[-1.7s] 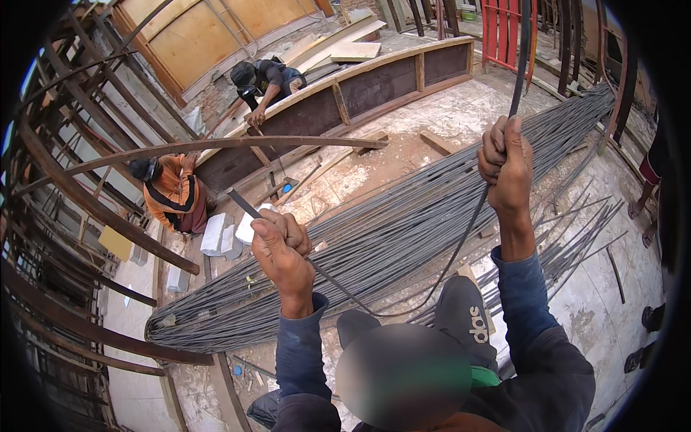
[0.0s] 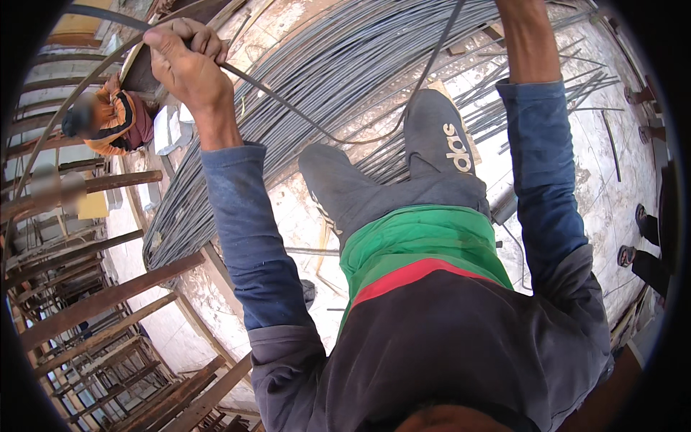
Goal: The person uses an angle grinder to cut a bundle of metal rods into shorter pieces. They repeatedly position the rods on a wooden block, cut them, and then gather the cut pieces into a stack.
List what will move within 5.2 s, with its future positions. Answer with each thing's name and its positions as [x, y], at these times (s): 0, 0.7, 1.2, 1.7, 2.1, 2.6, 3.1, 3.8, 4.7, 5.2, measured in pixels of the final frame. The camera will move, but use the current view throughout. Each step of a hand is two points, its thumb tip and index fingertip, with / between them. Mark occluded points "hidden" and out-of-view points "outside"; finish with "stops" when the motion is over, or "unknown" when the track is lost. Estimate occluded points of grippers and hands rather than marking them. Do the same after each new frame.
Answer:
U-shaped bent steel rod: [373, 140] [370, 151] [460, 169] [473, 146] [467, 126] [469, 135] [458, 158] [455, 203] [454, 167] [463, 163]
flat wooden block: [456, 121] [456, 121] [456, 121] [456, 121] [456, 121] [456, 121] [449, 128] [453, 132] [448, 128] [486, 108]
left hand: [144, 37]/[186, 46] [282, 107]/[294, 122] [284, 155]/[301, 163] [336, 213]/[343, 212] [342, 197]/[350, 196] [344, 194]/[352, 193] [314, 207]/[325, 207] [314, 202]/[313, 197] [410, 177]/[412, 164] [413, 181]/[415, 179]

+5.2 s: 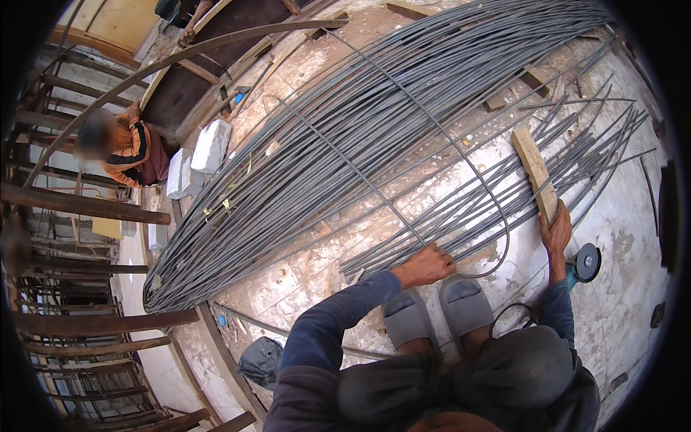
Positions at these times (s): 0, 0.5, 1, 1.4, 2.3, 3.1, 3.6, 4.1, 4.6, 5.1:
U-shaped bent steel rod: [506, 248] [499, 214] [497, 210] [504, 231] [508, 239] [501, 242] [499, 221] [494, 227] [498, 224] [501, 222]
flat wooden block: [538, 176] [490, 209] [479, 212] stops
teal angle grinder: [572, 272] [572, 272] [572, 272] [572, 272] [572, 272] [572, 272] [572, 272] [572, 272] [564, 284] [563, 240]
left hand: [444, 270]/[445, 267] [438, 234]/[445, 231] [440, 226]/[446, 223] [447, 248]/[457, 243] [451, 262]/[451, 256] [442, 259]/[443, 255] [445, 241]/[444, 237] [447, 242]/[444, 235] [460, 241]/[464, 220] [520, 286]/[517, 244]
right hand: [543, 216]/[560, 201] [506, 251]/[520, 227] [520, 207]/[527, 206] [519, 172]/[531, 180] [488, 183]/[491, 182] [501, 259]/[513, 232] [500, 263]/[512, 237] [521, 264]/[538, 255] [556, 285]/[561, 286] [571, 243]/[561, 235]

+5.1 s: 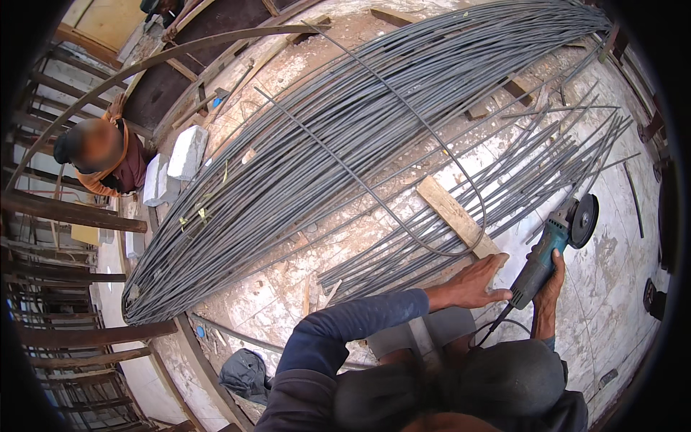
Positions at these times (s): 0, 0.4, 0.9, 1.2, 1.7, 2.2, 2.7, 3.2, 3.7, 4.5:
teal angle grinder: [548, 248] [541, 248] [541, 264] [532, 266] [515, 257] [552, 233] [551, 229] [522, 241] [509, 251] [500, 246]
left hand: [505, 295]/[501, 253] [507, 290]/[501, 241] [505, 315]/[503, 273] [498, 320]/[507, 278] [503, 311]/[505, 274] [437, 216]/[427, 208] [388, 198]/[381, 190] [382, 202]/[376, 196] [386, 203]/[378, 193] [388, 202]/[389, 204]
right hand: [556, 251]/[546, 242] [534, 226]/[528, 206] [576, 249]/[540, 227] [565, 256]/[529, 234] [550, 242]/[526, 239] [556, 228]/[553, 223] [559, 230]/[558, 220] [536, 252]/[538, 220] [535, 267]/[533, 235] [531, 257]/[527, 224]

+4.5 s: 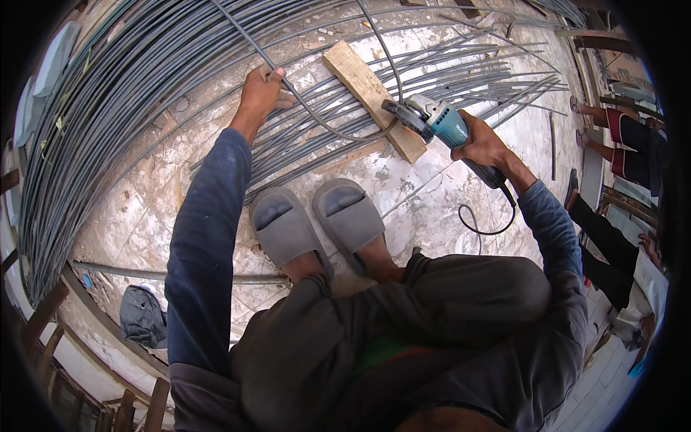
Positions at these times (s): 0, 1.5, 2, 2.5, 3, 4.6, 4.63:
right hand: [456, 155]/[452, 121] [458, 165]/[457, 135] stops

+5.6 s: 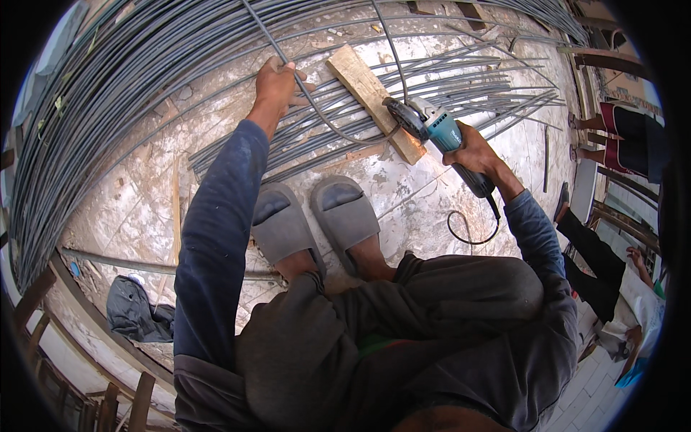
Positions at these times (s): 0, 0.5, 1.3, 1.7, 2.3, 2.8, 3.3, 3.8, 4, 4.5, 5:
teal angle grinder: [444, 135] [445, 138] [444, 136] [449, 144] [452, 146] [451, 146] [449, 144] [451, 147] [450, 146] [446, 139] [446, 142]
right hand: [448, 161]/[446, 130] [449, 165]/[447, 134] [448, 161]/[448, 133] [453, 168]/[455, 141] stops

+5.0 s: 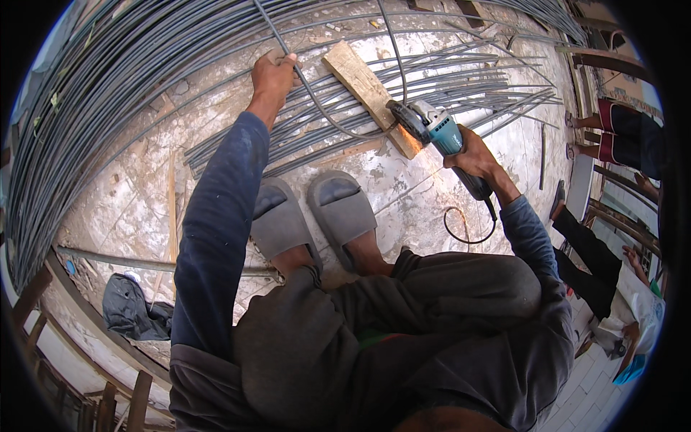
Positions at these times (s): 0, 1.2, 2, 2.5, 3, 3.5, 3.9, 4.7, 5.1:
U-shaped bent steel rod: [397, 123] [397, 124] [397, 123] [397, 123] [397, 123] [397, 124] [396, 119] [382, 128] [378, 126]
teal angle grinder: [444, 138] [444, 137] [446, 140] [448, 142] [444, 137] [444, 138] [455, 145] [470, 155] [465, 153]
left hand: [294, 54]/[295, 57] [296, 54]/[295, 55] [295, 53]/[296, 55] [296, 52]/[297, 54] [295, 52]/[297, 54] [297, 54]/[296, 55] [292, 47]/[293, 48] [288, 56]/[284, 57] [277, 71]/[276, 75]
right hand: [448, 163]/[450, 137] [447, 160]/[449, 134] [449, 164]/[452, 139] [450, 166]/[453, 141] [448, 161]/[450, 136] [448, 161]/[450, 136] [455, 170]/[459, 128] [463, 163]/[477, 155] [462, 158]/[460, 157]

